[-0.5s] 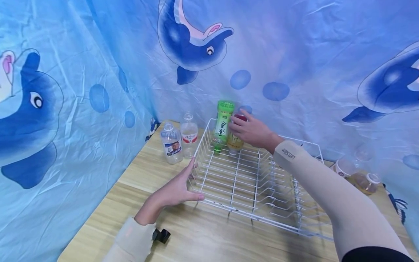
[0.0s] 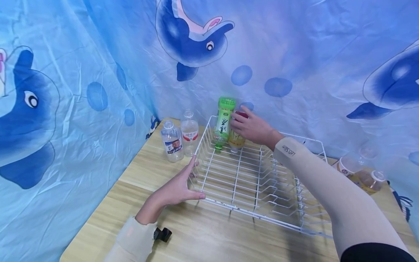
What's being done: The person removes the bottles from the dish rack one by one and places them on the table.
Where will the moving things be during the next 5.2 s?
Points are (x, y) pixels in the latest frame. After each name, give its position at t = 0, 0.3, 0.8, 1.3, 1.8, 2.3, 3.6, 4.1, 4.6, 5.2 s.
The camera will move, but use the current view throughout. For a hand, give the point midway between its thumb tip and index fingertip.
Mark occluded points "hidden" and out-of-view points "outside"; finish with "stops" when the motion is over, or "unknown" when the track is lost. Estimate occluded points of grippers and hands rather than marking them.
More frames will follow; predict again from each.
amber tea bottle with red and yellow label: (238, 131) (239, 130) (238, 131) (238, 131) (239, 131) (239, 131) (239, 130) (242, 129) (245, 128) (250, 126)
right hand: (236, 129) (236, 128) (236, 127) (236, 127) (236, 126) (236, 126) (237, 126) (240, 125) (243, 123) (250, 120)

